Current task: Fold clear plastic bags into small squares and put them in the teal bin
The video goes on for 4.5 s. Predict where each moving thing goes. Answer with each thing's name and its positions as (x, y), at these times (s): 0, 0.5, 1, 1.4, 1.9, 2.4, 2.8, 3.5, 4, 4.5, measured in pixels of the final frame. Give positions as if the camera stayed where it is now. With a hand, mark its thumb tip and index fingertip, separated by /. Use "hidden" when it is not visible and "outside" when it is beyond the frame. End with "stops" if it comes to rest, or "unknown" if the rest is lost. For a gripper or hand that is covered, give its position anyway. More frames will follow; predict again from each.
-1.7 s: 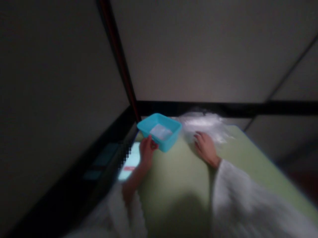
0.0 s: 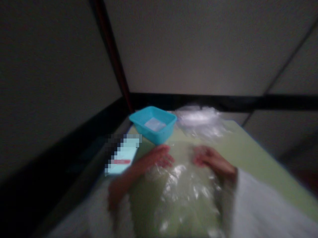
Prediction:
clear plastic bag: (185, 188) (184, 191) (184, 191) (177, 189) (178, 191) (177, 192) (179, 193) (179, 190) (179, 188) (177, 193)
left hand: (170, 150)/(171, 149) (172, 160)/(177, 152) (186, 194)/(193, 169) (186, 183)/(192, 178) (181, 176)/(180, 155) (174, 155)/(174, 145) (180, 168)/(179, 151) (165, 146)/(168, 145) (170, 143)/(169, 146) (176, 160)/(179, 158)
right hand: (196, 155)/(195, 152) (199, 162)/(194, 148) (203, 181)/(192, 151) (197, 171)/(187, 156) (203, 185)/(193, 153) (196, 180)/(188, 152) (189, 181)/(185, 153) (201, 149)/(203, 151) (202, 150)/(203, 151) (198, 169)/(191, 152)

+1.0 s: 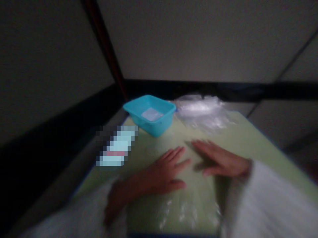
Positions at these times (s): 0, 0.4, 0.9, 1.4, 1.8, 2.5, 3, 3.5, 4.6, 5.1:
clear plastic bag: (181, 185) (174, 184) (176, 184) (174, 185) (176, 186) (177, 183) (176, 182) (174, 187) (174, 188) (176, 184)
left hand: (184, 188)/(191, 162) (183, 177)/(191, 172) (178, 169)/(179, 148) (172, 148)/(172, 137) (178, 161)/(177, 144) (163, 139)/(166, 138) (168, 135)/(167, 139) (174, 153)/(177, 151) (183, 168)/(183, 146) (182, 170)/(185, 166)
right hand: (202, 175)/(191, 144) (196, 165)/(185, 148) (201, 178)/(192, 146) (194, 174)/(187, 144) (187, 174)/(184, 145) (201, 141)/(203, 144) (202, 143)/(203, 143) (197, 163)/(190, 145) (202, 183)/(195, 149) (200, 166)/(195, 141)

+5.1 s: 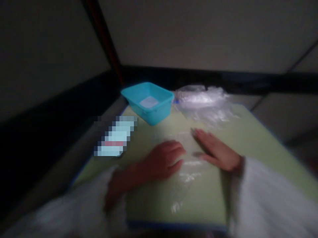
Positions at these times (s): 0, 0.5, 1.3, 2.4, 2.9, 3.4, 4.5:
clear plastic bag: (175, 175) (176, 163) (181, 155) (182, 153) (182, 154) (183, 156) (185, 155)
left hand: (182, 162)/(184, 158) (172, 203)/(171, 201) (176, 156)/(181, 153) (184, 175)/(186, 174) (176, 152)/(178, 152) (181, 162)/(184, 144) (175, 149)/(176, 132)
right hand: (200, 158)/(196, 133) (196, 163)/(187, 147) (191, 168)/(187, 146) (198, 178)/(198, 173) (201, 180)/(197, 184) (191, 176)/(185, 149) (214, 166)/(201, 153)

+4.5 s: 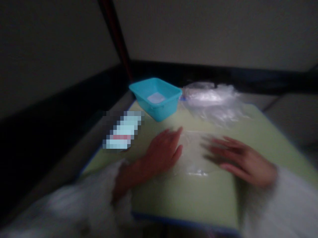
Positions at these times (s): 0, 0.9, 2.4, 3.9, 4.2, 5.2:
clear plastic bag: (190, 153) (186, 164) (192, 160) (192, 163) stops
left hand: (181, 146)/(183, 130) (196, 184)/(199, 155) (200, 209)/(206, 199) (196, 230)/(215, 209) (198, 225)/(219, 194) (170, 140)/(177, 129)
right hand: (220, 167)/(207, 153) (226, 173)/(212, 157) (215, 143)/(206, 135) (206, 142)/(199, 129) (207, 142)/(199, 128) outside/(169, 185)

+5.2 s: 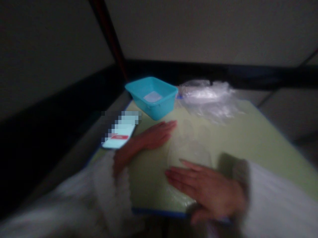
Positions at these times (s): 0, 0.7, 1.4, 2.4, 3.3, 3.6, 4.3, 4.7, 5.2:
clear plastic bag: (189, 159) (189, 157) (188, 160) (189, 163) (185, 166) (186, 165) (188, 165) (188, 166) (186, 163)
left hand: (168, 138)/(175, 127) (181, 135)/(188, 128) (181, 136)/(191, 127) (175, 155)/(183, 136) (185, 171)/(189, 147) (179, 157)/(187, 138) (181, 160)/(191, 143) (181, 160)/(191, 144) (177, 148)/(186, 139)
right hand: (191, 231)/(167, 181) outside/(169, 184) (185, 216)/(166, 194) (199, 168)/(189, 140) (192, 184)/(189, 146) (198, 175)/(192, 140) (198, 169)/(193, 138) (198, 171)/(190, 141) (196, 156)/(187, 138)

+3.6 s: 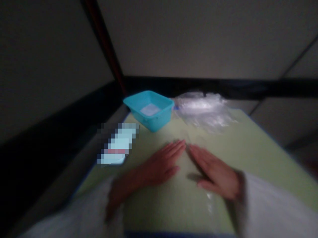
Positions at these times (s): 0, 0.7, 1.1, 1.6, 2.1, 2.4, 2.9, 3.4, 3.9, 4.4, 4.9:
clear plastic bag: (186, 178) (188, 178) (188, 179) (186, 176) (187, 175) (187, 173) (185, 173) (186, 174) (185, 172) (187, 174) (187, 173)
left hand: (178, 169)/(185, 149) (180, 172)/(189, 154) (180, 173)/(190, 155) (176, 160)/(184, 150) (174, 156)/(181, 146) (167, 150)/(172, 139) unknown
right hand: (198, 189)/(190, 151) (198, 182)/(191, 149) (198, 184)/(188, 152) (195, 168)/(185, 149) (191, 147)/(185, 133) (192, 146)/(186, 132) (209, 137)/(196, 140) (199, 149)/(195, 168) (201, 146)/(197, 166) (200, 162)/(203, 171) (194, 218)/(197, 218)

